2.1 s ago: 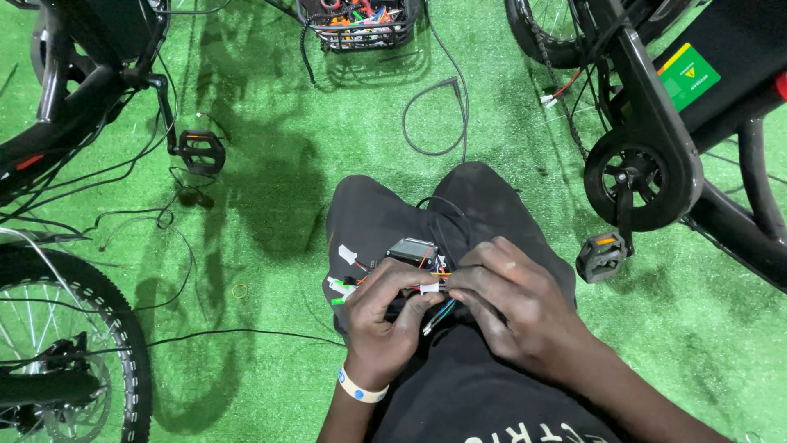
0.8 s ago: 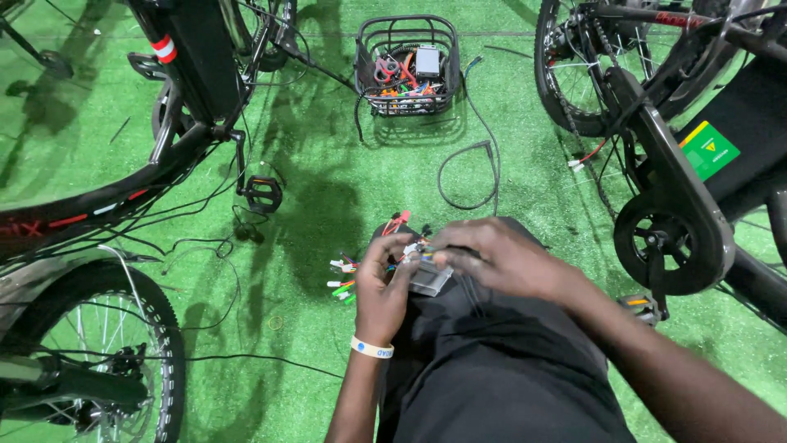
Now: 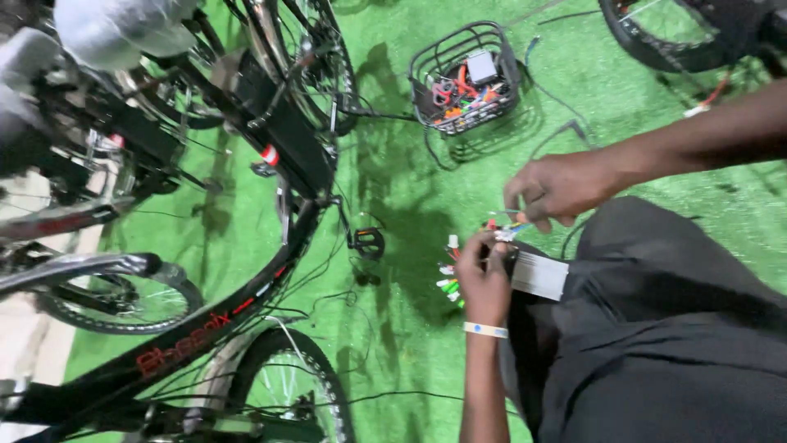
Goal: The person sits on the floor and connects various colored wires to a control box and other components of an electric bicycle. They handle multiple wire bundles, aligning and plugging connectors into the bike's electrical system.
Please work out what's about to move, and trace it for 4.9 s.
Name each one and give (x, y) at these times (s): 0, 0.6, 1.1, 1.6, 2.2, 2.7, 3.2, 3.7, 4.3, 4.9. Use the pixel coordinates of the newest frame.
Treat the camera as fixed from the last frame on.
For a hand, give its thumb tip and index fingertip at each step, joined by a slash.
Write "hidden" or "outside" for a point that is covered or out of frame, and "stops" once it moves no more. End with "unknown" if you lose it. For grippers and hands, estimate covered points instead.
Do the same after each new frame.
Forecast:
silver control box with colored wire harness: (526, 271) (515, 254) (487, 228) (516, 243) (535, 268) (535, 272) (536, 284) (540, 328) (542, 332) (552, 334)
black cable with blue, green and yellow leads: (559, 231) (544, 205) (526, 212) (529, 215) (538, 257) (570, 256) (578, 243) (592, 281) (566, 278) (591, 285)
left hand: (502, 246)/(505, 240) (487, 225)/(487, 216) (475, 212)/(476, 208) (499, 225)/(499, 217) (498, 240)/(488, 235) (513, 254)/(504, 251) (502, 263)/(505, 264) (517, 287)/(517, 283) (516, 289)/(509, 283) (537, 292)/(532, 275)
right hand: (530, 220)/(527, 225) (528, 212)/(526, 218) (483, 188)/(485, 194) (507, 197)/(498, 202) (531, 261)/(523, 262) (554, 268)/(548, 264) (582, 247)/(570, 244) (547, 306)/(546, 261) (552, 295)/(571, 323) (551, 294)/(548, 282)

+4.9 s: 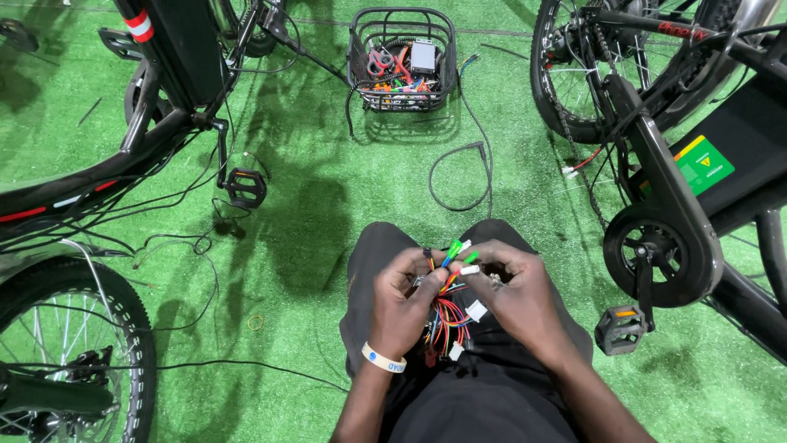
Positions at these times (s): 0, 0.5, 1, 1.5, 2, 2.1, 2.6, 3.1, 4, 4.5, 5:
silver control box with colored wire harness: (448, 315) (454, 319) (452, 314) (454, 317) (444, 320) (444, 320) (445, 331) (446, 333) (437, 334) stops
black cable with blue, green and yellow leads: (494, 276) (496, 274) (497, 275) (502, 279) (454, 248) (453, 248) (450, 246) stops
left hand: (443, 274)/(443, 257) (442, 278)/(441, 259) (439, 273)/(441, 257) (445, 280)/(447, 265) (430, 271)/(435, 266) (423, 266)/(428, 263) (438, 280)/(437, 270) (440, 291)/(433, 274) (427, 286)/(421, 272) (427, 287)/(426, 276) (425, 288)/(424, 279)
right hand: (457, 277)/(458, 265) (462, 277)/(464, 235) (460, 273)/(460, 249) (457, 272)/(464, 238) (459, 279)/(449, 266) (456, 282)/(450, 270) (446, 280)/(442, 233) (449, 286)/(450, 258) (448, 288)/(446, 243) (441, 294)/(438, 259) (445, 292)/(440, 266)

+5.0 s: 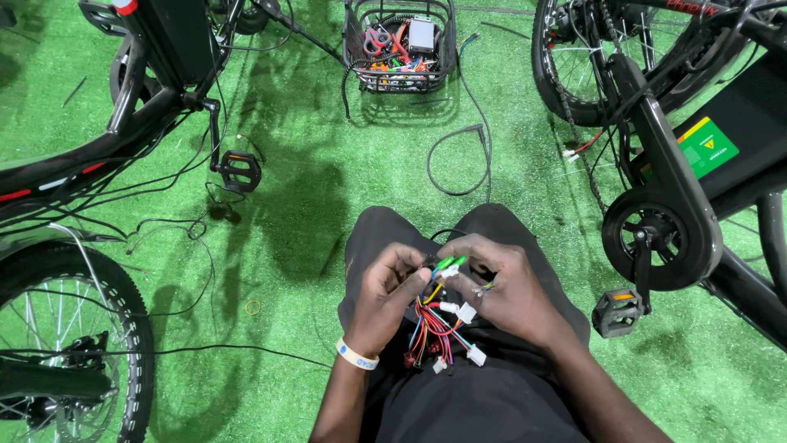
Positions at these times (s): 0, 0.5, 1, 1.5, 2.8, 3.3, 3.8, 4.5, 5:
silver control box with colored wire harness: (435, 322) (431, 328) (440, 343) (445, 342) (401, 292) (400, 291) (389, 285) (389, 277) (386, 270)
black cable with blue, green and yellow leads: (445, 231) (446, 230) (445, 240) (478, 268) (474, 279) (468, 283) (472, 309) (467, 270) (464, 275)
left hand: (423, 275)/(421, 265) (426, 278)/(420, 267) (440, 298)/(439, 291) (434, 296)/(435, 292) (366, 259)/(369, 261) (358, 260)/(363, 262) (334, 250)/(337, 251) (347, 228)/(351, 230) (337, 217)/(340, 219)
right hand: (443, 279)/(438, 252) (441, 275)/(444, 266) (452, 292)/(448, 272) (499, 291)/(491, 280) (475, 281)/(479, 270) (483, 284)/(472, 271) (478, 310)/(466, 280) (474, 280)/(467, 275) (461, 322)/(448, 279)

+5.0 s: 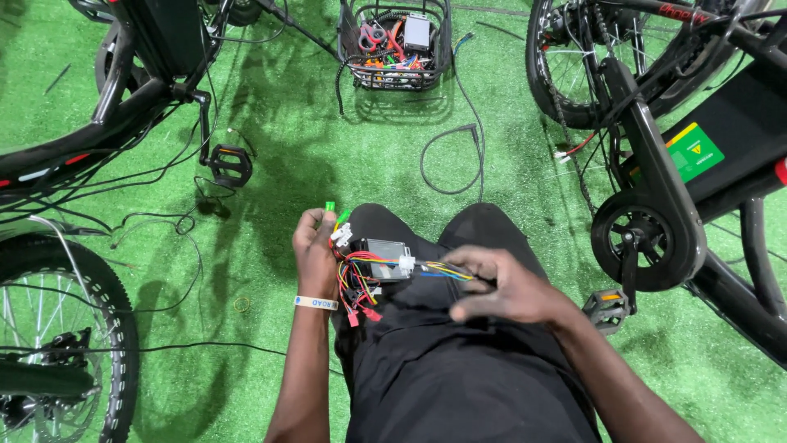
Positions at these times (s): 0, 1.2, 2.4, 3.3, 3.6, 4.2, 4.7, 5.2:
silver control box with colored wire harness: (376, 266) (389, 271) (404, 312) (400, 308) (400, 308) (401, 302) (397, 297) (387, 280)
black cable with blue, green and yellow leads: (455, 272) (460, 215) (449, 249) (455, 257) (458, 260) (468, 263) (472, 276) (473, 294)
left hand: (327, 212)/(330, 214) (366, 219)/(369, 215) (410, 260)/(412, 254) (424, 281)/(421, 274) (423, 281)/(422, 277) (424, 275)/(432, 279) (438, 277)/(438, 265) (440, 290)/(438, 282)
right hand: (451, 319)/(438, 276) (468, 198)/(461, 176) (450, 259)/(438, 243) (456, 268)/(452, 263) (463, 270)/(456, 262) (461, 268)/(453, 262) (460, 271)/(450, 264) (459, 289)/(461, 295)

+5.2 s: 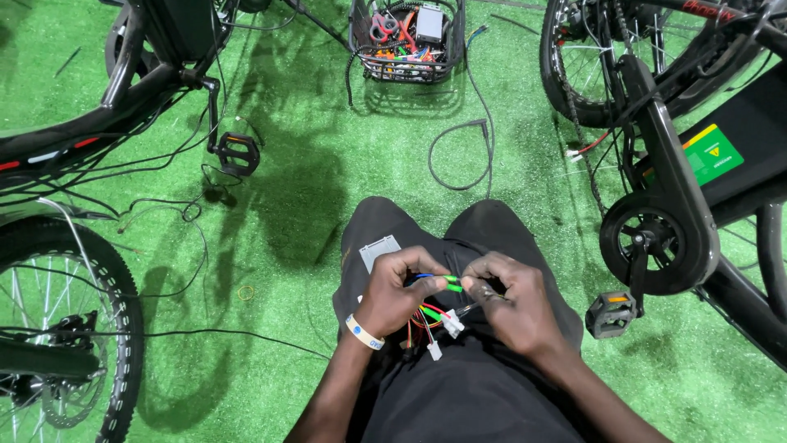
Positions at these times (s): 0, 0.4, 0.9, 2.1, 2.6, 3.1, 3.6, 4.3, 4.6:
silver control box with colored wire harness: (393, 271) (397, 263) (398, 266) (409, 300) (407, 300) (406, 297) (419, 299) (407, 281) (412, 287)
black cable with blue, green and yellow leads: (480, 288) (486, 283) (488, 283) (467, 241) (476, 246) (469, 242) (480, 244) (477, 262) (478, 264)
left hand: (447, 282)/(445, 274) (454, 279)/(456, 271) (447, 274)/(459, 288) (409, 238)/(417, 238) (415, 242)/(417, 232) (412, 242)/(419, 230) (427, 251)/(435, 236) (444, 255)/(448, 251) (450, 258)/(453, 257)
right hand: (466, 282)/(468, 288) (476, 279)/(470, 284) (471, 267)/(466, 275) (466, 250)/(468, 241) (473, 248)/(469, 238) (465, 252)/(466, 243) (466, 247)/(466, 246) (466, 258)/(462, 263) (468, 257)/(461, 261)

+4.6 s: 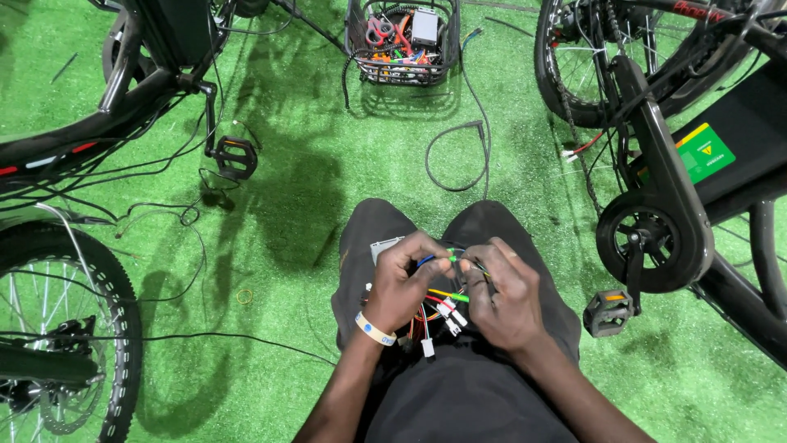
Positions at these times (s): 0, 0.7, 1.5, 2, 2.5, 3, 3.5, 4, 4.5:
silver control box with colored wire harness: (412, 289) (417, 295) (421, 301) (425, 297) (432, 294) (416, 272) (409, 260) (412, 258) (423, 254)
black cable with blue, green and yellow leads: (477, 266) (479, 271) (479, 236) (477, 245) (488, 249) (485, 249) (492, 250) (483, 250) (490, 247)
left hand: (450, 261)/(453, 259) (452, 261)/(453, 260) (450, 280)/(451, 257) (448, 270)/(449, 256) (448, 258)/(450, 260) (455, 260)/(460, 269) (461, 257)/(467, 268) (464, 268)/(455, 284) (469, 260)/(462, 289)
right hand: (467, 259)/(460, 263) (461, 261)/(460, 266) (494, 237)/(484, 227) (474, 262)/(476, 262) (483, 255)/(482, 261) (484, 261)/(480, 264) (487, 253)/(481, 259) (484, 268)/(480, 262) (481, 261)/(473, 258)

